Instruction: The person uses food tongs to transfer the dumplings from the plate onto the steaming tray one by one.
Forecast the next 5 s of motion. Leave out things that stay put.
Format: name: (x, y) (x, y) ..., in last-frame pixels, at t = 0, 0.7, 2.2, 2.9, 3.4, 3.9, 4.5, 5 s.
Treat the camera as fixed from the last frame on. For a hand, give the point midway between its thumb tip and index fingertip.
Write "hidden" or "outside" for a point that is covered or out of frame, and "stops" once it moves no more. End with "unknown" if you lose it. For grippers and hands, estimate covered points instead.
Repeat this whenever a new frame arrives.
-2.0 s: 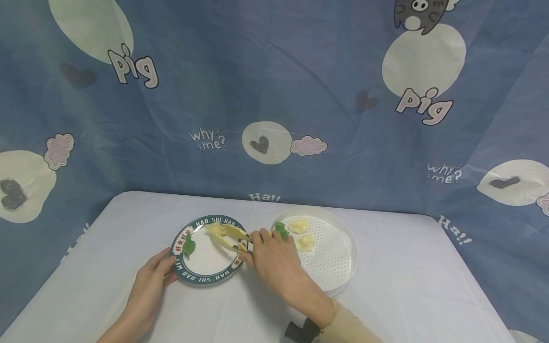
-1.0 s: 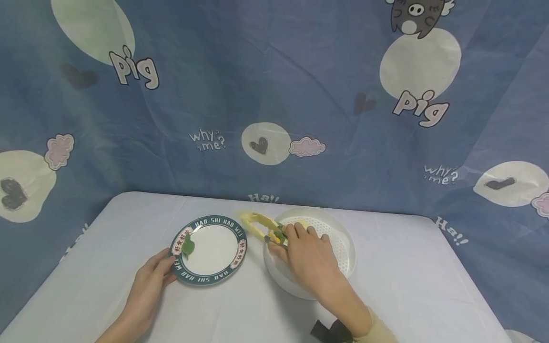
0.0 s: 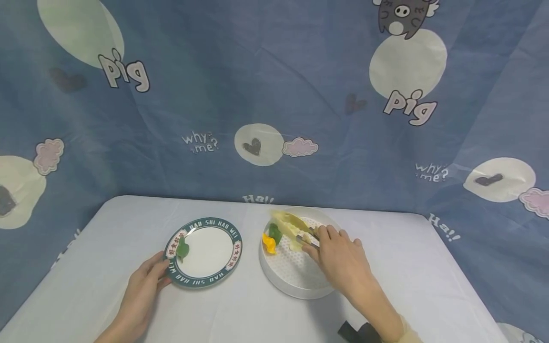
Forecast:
yellow food tongs: (300, 232) (322, 235) (320, 238) (280, 239) (250, 240) (221, 246) (204, 253) (203, 254)
pale yellow dumpling: (277, 217) (301, 221) (311, 234) stops
right hand: (303, 243) (326, 249) (320, 244) (283, 245) (252, 243) (225, 252) (208, 257) (206, 259)

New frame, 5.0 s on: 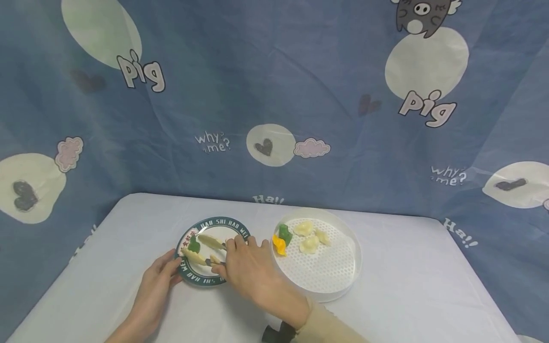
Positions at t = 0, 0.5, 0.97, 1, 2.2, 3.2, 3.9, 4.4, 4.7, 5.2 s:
yellow food tongs: (214, 253) (218, 253) (240, 251) (242, 251) (302, 246) (321, 256) (297, 254) (271, 256) (255, 260) (237, 266)
green dumpling: (194, 245) (198, 244) (221, 237) (223, 237) (281, 227) (300, 248) stops
right hand: (217, 258) (222, 259) (244, 258) (246, 258) (305, 257) (321, 266) (298, 262) (273, 261) (257, 264) (239, 271)

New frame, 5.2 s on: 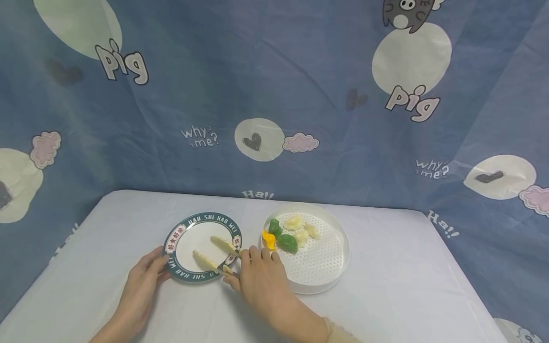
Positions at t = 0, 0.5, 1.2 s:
yellow food tongs: (226, 262) (225, 268) (228, 274)
right hand: (228, 267) (229, 279) (227, 278)

